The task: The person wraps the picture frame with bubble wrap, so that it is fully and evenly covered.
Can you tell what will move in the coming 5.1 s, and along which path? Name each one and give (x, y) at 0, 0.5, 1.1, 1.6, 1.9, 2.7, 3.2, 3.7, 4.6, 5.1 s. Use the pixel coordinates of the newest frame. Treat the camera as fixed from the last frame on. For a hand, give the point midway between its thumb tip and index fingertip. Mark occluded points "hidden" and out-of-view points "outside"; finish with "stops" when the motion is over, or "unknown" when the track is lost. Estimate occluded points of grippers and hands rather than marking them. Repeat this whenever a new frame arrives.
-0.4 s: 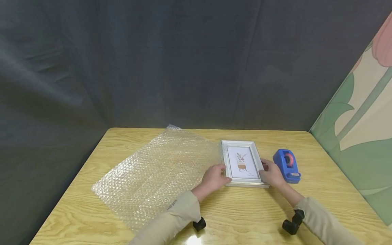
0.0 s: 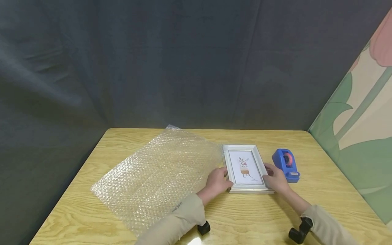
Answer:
white picture frame: (246, 167) (247, 169) (247, 170) (249, 170) (251, 170) (237, 163) (217, 161) (198, 160) (172, 163) (167, 165)
left hand: (235, 180) (236, 178) (237, 179) (238, 178) (239, 177) (223, 163) (202, 162) (184, 162) (159, 167) (155, 168)
right hand: (269, 171) (269, 168) (270, 169) (273, 170) (274, 169) (260, 161) (241, 158) (222, 160) (196, 165) (190, 166)

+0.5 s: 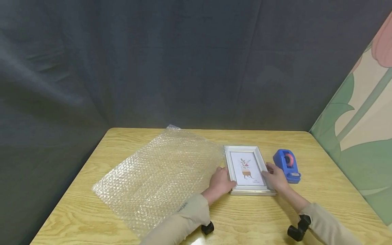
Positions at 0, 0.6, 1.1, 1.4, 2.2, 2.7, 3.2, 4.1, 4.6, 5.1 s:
white picture frame: (247, 169) (248, 170) (250, 170) (252, 170) (237, 163) (217, 161) (198, 160) (173, 163) (168, 165) (168, 166)
left hand: (237, 178) (238, 179) (238, 178) (239, 177) (223, 164) (203, 162) (185, 163) (160, 167) (156, 168) (156, 169)
right hand: (270, 168) (271, 169) (273, 170) (274, 169) (261, 161) (241, 159) (223, 161) (196, 165) (191, 166) (191, 168)

